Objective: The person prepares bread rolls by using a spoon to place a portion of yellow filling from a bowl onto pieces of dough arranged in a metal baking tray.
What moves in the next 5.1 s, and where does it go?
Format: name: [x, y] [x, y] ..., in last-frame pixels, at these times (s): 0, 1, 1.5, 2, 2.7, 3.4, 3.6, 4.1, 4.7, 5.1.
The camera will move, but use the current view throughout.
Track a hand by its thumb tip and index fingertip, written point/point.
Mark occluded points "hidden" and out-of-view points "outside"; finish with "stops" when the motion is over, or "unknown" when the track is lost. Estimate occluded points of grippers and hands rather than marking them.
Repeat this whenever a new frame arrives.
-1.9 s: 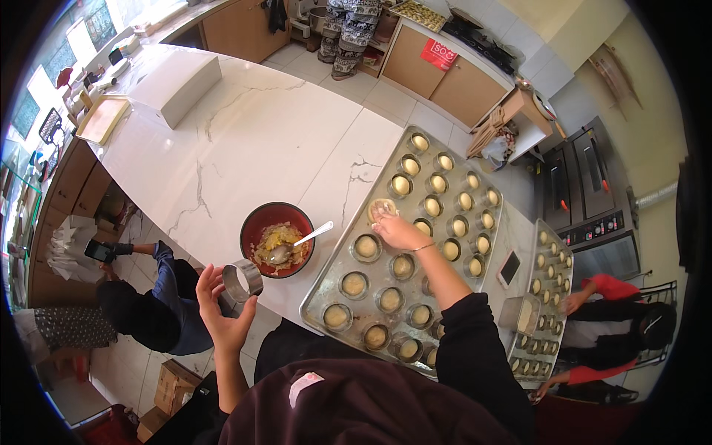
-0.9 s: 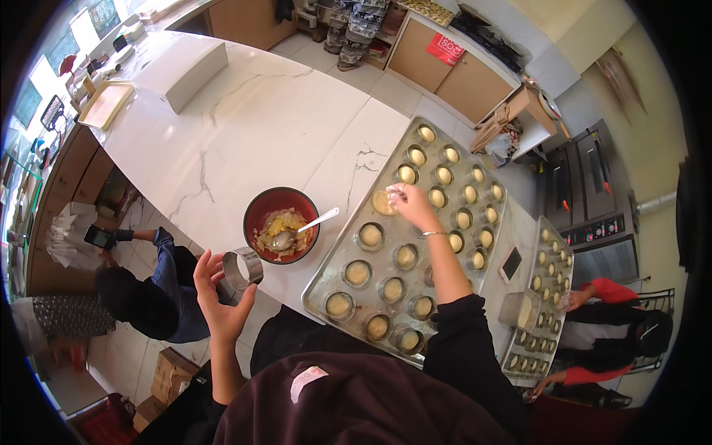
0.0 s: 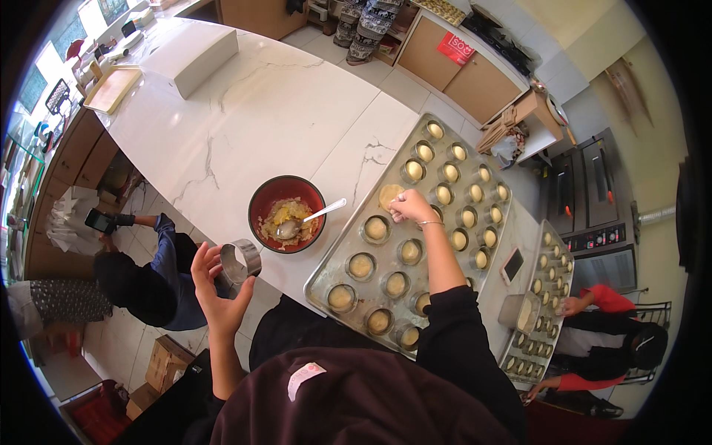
metal ring mold: [240, 260] [204, 229] [207, 211] [211, 199] [205, 199] stops
left hand: [248, 280]/[205, 243] [206, 237]/[185, 230] [214, 219]/[191, 212] [218, 205]/[194, 198] [211, 203]/[190, 198] stops
right hand: [388, 205]/[393, 210] [410, 202]/[412, 205] [411, 221]/[410, 217] [399, 203]/[390, 196] [402, 215]/[384, 207] [394, 216]/[384, 212] [395, 213]/[384, 208] [395, 204]/[388, 205] [399, 197]/[397, 201] [408, 195]/[404, 196]

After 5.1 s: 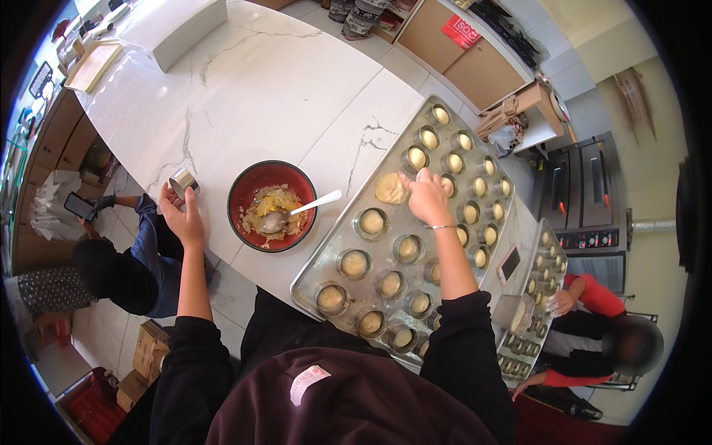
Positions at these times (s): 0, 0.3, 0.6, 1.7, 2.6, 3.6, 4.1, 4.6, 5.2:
right hand: [407, 183]/[401, 183] [412, 188]/[402, 183] [416, 196]/[405, 188] [407, 212]/[404, 212] [404, 220]/[386, 207] [388, 197]/[377, 194] [385, 191]/[381, 196] [394, 188]/[384, 187] [386, 189]/[392, 165]

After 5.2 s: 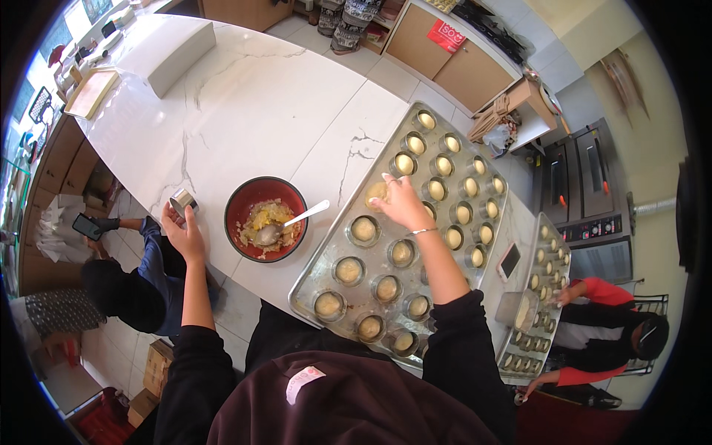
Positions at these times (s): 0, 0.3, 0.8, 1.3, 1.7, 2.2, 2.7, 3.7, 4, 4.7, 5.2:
right hand: [378, 197]/[382, 174] [371, 201]/[377, 184] [372, 195]/[371, 184] [381, 206]/[370, 189] [373, 196]/[368, 194] [374, 197]/[377, 176] [378, 203]/[370, 187] [384, 199]/[379, 184] [374, 206]/[375, 188] [376, 200]/[373, 189] [395, 211]/[382, 186]

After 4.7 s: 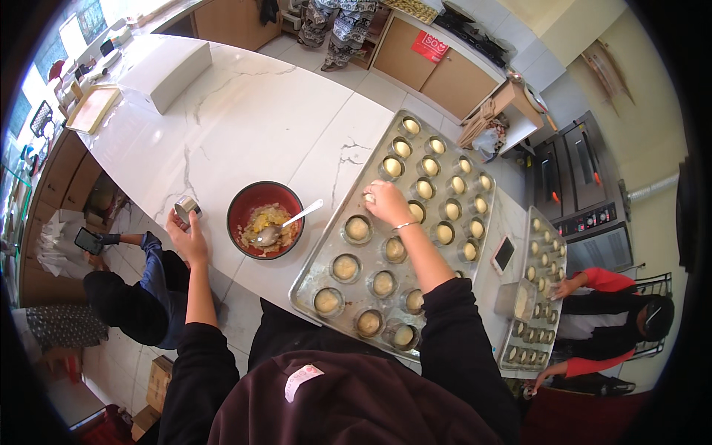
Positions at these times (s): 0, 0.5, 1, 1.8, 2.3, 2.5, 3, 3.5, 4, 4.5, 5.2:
metal ring mold: [188, 209] [188, 208] [187, 214] [256, 161] [382, 187] [377, 191] [375, 198] stops
metal ring mold: [415, 210] [415, 210] [415, 210] [415, 210] [415, 210] [415, 210] [415, 210] [415, 210] [412, 211] [411, 220] [169, 248]
right hand: [369, 202]/[365, 193] [388, 212]/[373, 189] [355, 203]/[364, 190] [484, 354]/[492, 345] [483, 370]/[490, 362] [480, 370]/[486, 363] [483, 358]/[488, 351] [481, 358]/[486, 349] [475, 373]/[481, 365] [513, 347]/[515, 341] [513, 294]/[515, 290]

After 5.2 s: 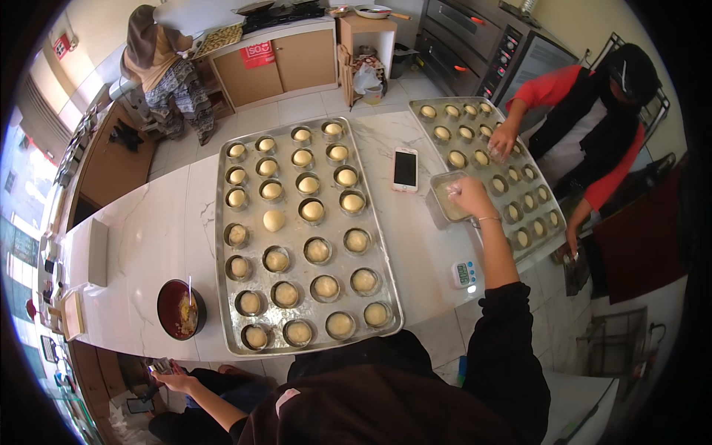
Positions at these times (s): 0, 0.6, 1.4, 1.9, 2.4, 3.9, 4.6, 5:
metal ring mold: [161, 366] [160, 336] [164, 346] stops
left hand: [149, 370]/[155, 366] [150, 339]/[154, 338] [159, 350]/[163, 346] stops
right hand: [453, 195]/[453, 189] [461, 191]/[460, 182] [468, 196]/[472, 190] [284, 227]/[284, 211] [274, 250]/[281, 217] [280, 194]/[284, 202] [270, 215]/[274, 223] [277, 203]/[279, 212]

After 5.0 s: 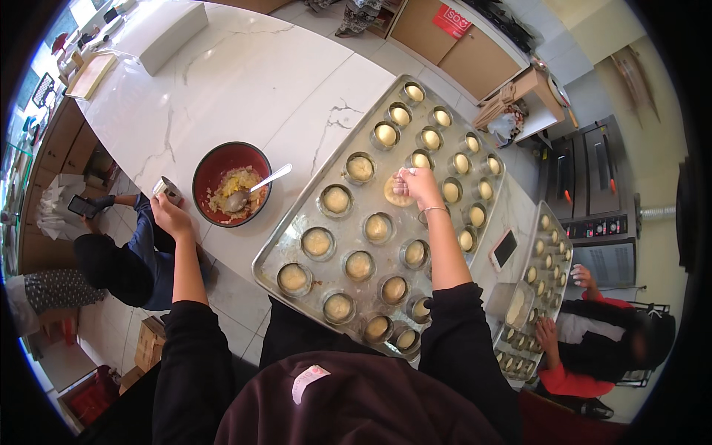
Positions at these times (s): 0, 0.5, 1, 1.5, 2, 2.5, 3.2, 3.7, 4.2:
metal ring mold: [167, 191] [172, 191] [178, 191] [179, 194] [186, 194] [176, 195] stops
left hand: [158, 195]/[165, 191] [163, 194]/[167, 190] [169, 199]/[172, 192] [175, 200]/[173, 190] [183, 199]/[179, 189] [173, 201]/[174, 191] stops
right hand: [402, 170]/[396, 179] [406, 183]/[403, 192] [426, 213]/[423, 202] [423, 221]/[420, 209] [427, 224]/[426, 205] [418, 196]/[419, 195] [410, 199]/[406, 185] stops

